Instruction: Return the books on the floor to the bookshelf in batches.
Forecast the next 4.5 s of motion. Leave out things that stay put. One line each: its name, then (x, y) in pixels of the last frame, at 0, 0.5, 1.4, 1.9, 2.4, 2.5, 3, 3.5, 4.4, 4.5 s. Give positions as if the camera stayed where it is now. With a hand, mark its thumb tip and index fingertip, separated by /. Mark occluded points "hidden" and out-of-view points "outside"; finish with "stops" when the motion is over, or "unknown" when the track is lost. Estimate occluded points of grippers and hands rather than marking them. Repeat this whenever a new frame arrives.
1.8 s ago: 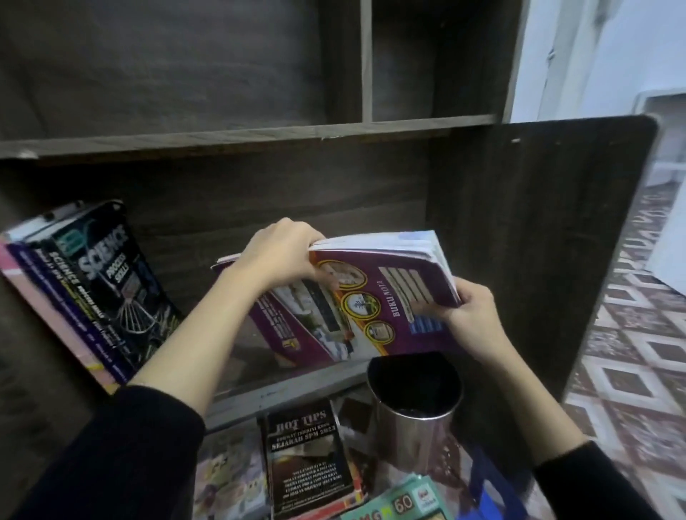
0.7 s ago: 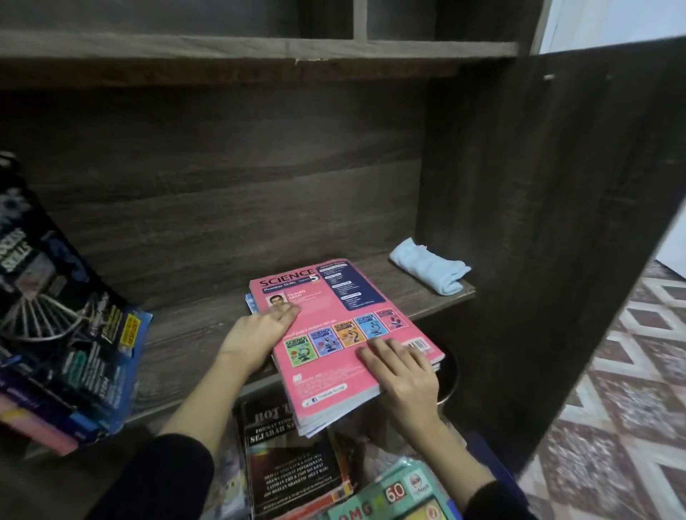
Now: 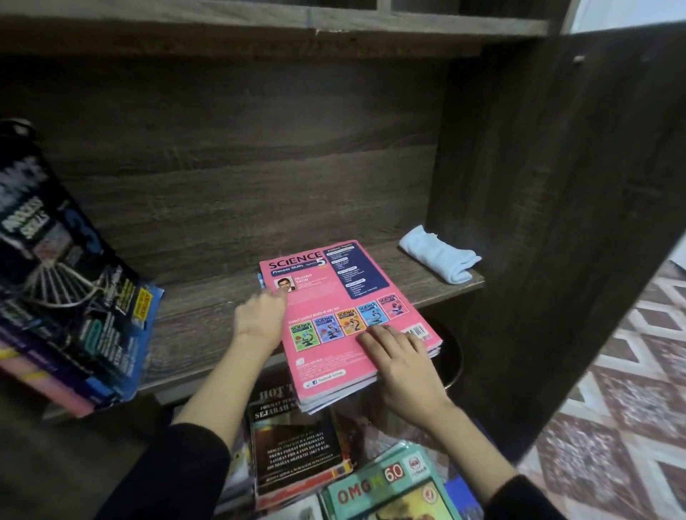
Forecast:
pink Science workbook: (341, 316) (335, 311) (332, 318) (309, 295) (205, 244) (175, 239) (25, 259) (42, 254) (64, 270) (69, 272)
left hand: (275, 311)/(279, 287) (300, 331)/(287, 345) (288, 350)/(285, 362) (269, 355)/(272, 370) (153, 75)/(167, 113) (158, 52)/(91, 69) outside outside (3, 276)/outside (5, 275)/outside
right hand: (367, 381)/(364, 342) (389, 303)/(419, 302) (372, 334)/(374, 315) (337, 315)/(343, 276) (228, 300)/(229, 229) (202, 308)/(199, 229) (90, 387)/(58, 301) (84, 366)/(63, 315) (126, 425)/(142, 348) (127, 424)/(143, 346)

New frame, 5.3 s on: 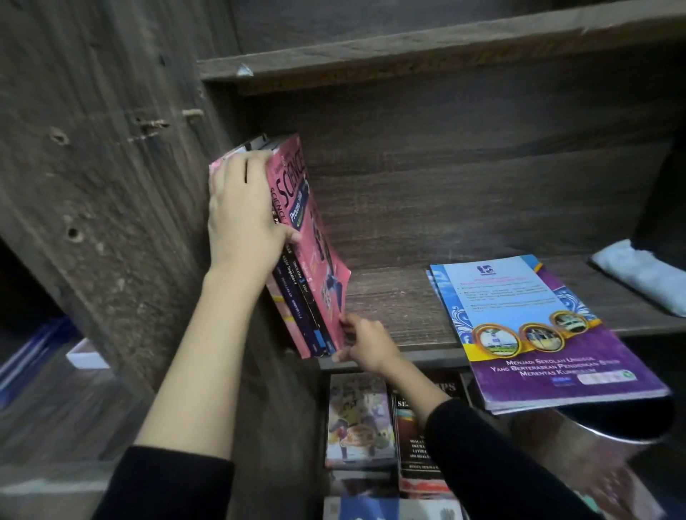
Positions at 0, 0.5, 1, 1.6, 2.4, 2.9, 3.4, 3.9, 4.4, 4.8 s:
purple and blue notebook: (532, 328) (532, 328) (533, 330) (504, 329) (504, 331) (496, 323) (459, 263) (334, 238) (313, 235) (313, 245)
left hand: (303, 234)/(264, 152) (298, 231)/(258, 148) (359, 225)/(356, 190) (472, 333)/(444, 361) (470, 341)/(461, 363) (437, 334)/(427, 333) (390, 273)/(385, 278) (328, 170)/(289, 82) (301, 217)/(267, 152) (301, 224)/(276, 169)
right hand: (328, 366)/(340, 317) (327, 357)/(335, 321) (447, 289)/(442, 270) (564, 315)/(603, 318) (554, 326)/(593, 324) (553, 326)/(565, 306) (517, 267)/(528, 241) (367, 321)/(367, 265) (332, 313)/(322, 273) (332, 350)/(330, 283)

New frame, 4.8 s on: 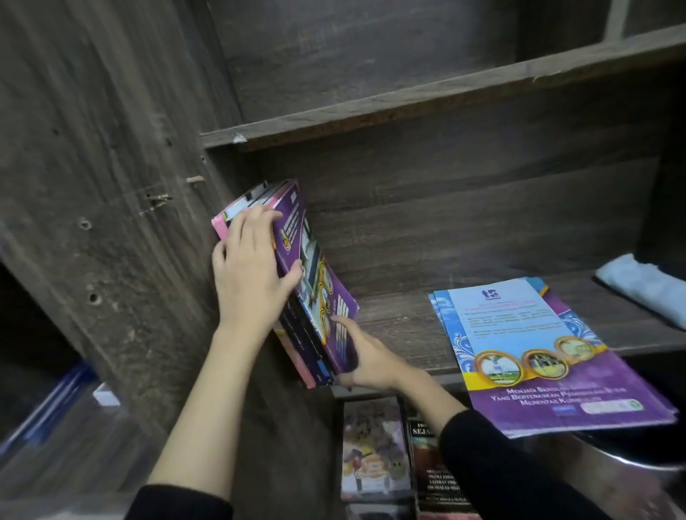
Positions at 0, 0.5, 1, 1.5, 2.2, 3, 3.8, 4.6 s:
purple and blue notebook: (536, 354) (536, 354) (536, 354) (536, 354) (516, 352) (524, 354) (522, 352) (493, 279)
left hand: (297, 263)/(272, 217) (302, 281)/(273, 203) (305, 277)/(273, 205) (307, 274)/(269, 203) (460, 346)/(439, 351) (485, 359)/(459, 366) (454, 342)/(447, 350) (443, 211)/(415, 208)
right hand: (334, 380)/(331, 314) (331, 377)/(335, 317) (335, 373)/(337, 317) (340, 372)/(342, 330) (570, 333)/(603, 325) (574, 339)/(610, 334) (568, 363)/(563, 332) (497, 278)/(501, 224)

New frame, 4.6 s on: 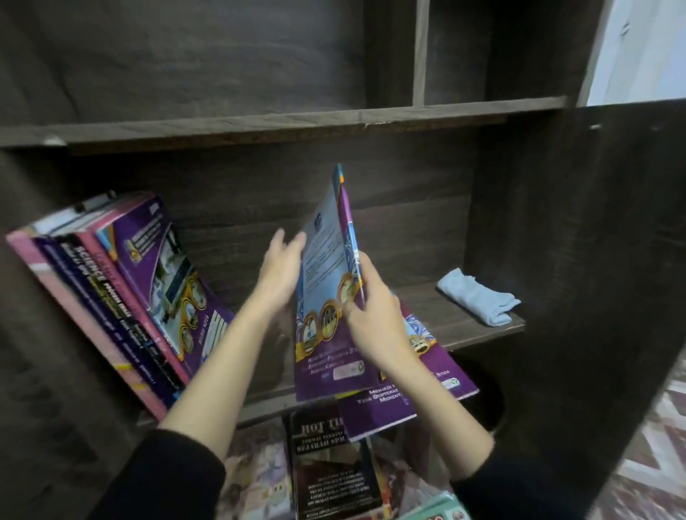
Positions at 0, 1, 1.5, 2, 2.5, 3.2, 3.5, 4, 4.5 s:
purple and blue notebook: (334, 295) (159, 291) (172, 309) (178, 303) (178, 301) (174, 292) stops
purple and blue notebook: (420, 370) (420, 370) (420, 370) (420, 370) (420, 370) (420, 370) (377, 360) (379, 356) (385, 362)
left hand: (302, 231)/(281, 228) (151, 294)/(94, 214) (168, 312)/(100, 213) (152, 314)/(106, 218) (151, 309)/(103, 218) (202, 289)/(181, 229) (297, 323)/(294, 327) (345, 364)/(330, 391) (345, 380)/(352, 384)
right hand: (344, 293)/(346, 245) (190, 379)/(175, 320) (207, 436)/(207, 358) (209, 417)/(211, 353) (208, 419)/(208, 354) (283, 347)/(281, 325) (383, 327)/(392, 309) (420, 345)/(439, 345) (422, 361)/(426, 363)

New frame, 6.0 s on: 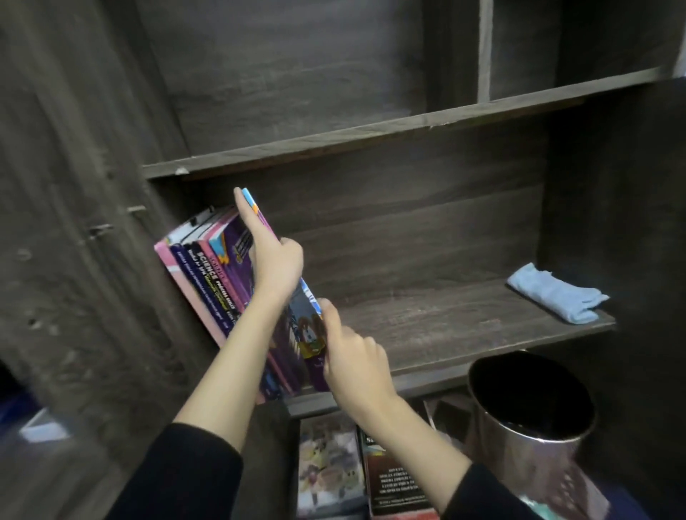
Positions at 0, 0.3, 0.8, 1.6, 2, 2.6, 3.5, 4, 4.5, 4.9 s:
purple and blue notebook: (295, 300) (269, 292) (256, 281) (269, 291) (270, 287) (272, 290) (313, 335) stops
stack of books with green OMG cover: (508, 506) (508, 506) (508, 506) (508, 506) (508, 506) (508, 506) (508, 506) outside outside outside
left hand: (281, 243)/(233, 188) (244, 237)/(192, 169) (233, 267)/(173, 216) (269, 307)/(219, 226) (261, 304)/(219, 226) (264, 308)/(213, 226) (414, 364)/(418, 353) (433, 517)/outside outside outside
right hand: (333, 337)/(323, 285) (291, 370)/(289, 304) (274, 352)/(265, 307) (301, 399)/(295, 350) (299, 390)/(298, 347) (316, 390)/(314, 346) (523, 425)/(515, 409) outside/(552, 510) outside outside

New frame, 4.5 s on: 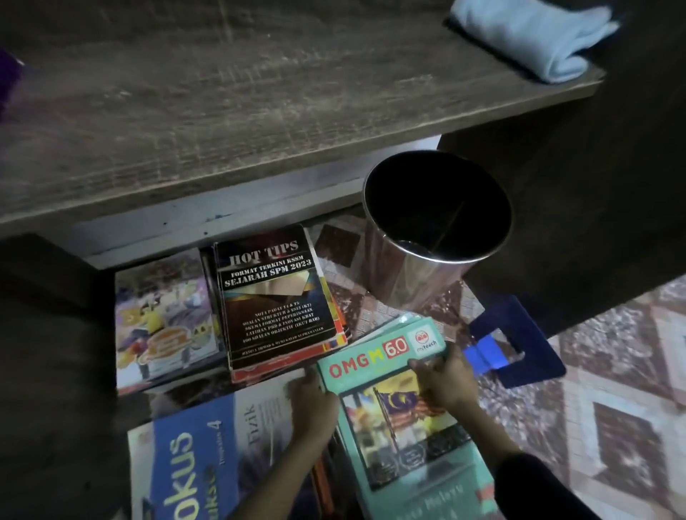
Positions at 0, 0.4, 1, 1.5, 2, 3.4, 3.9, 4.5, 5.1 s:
stack of books with green OMG cover: (405, 423) (413, 424) (428, 430) (433, 415) (481, 355) (262, 103) (258, 89) (250, 54) hidden
left hand: (322, 400)/(326, 370) (354, 387)/(325, 384) (370, 394)/(348, 372) (403, 370)/(361, 341) (428, 292)/(357, 228) (191, 20)/(150, 55) (139, 53)/(141, 79) (180, 89)/(210, 136) outside
right hand: (406, 360)/(436, 354) (416, 363)/(440, 356) (437, 381)/(446, 379) (441, 364)/(450, 347) (514, 301)/(508, 260) (274, 21)/outside (284, 208)/(269, 145) (318, 226)/(289, 139) outside

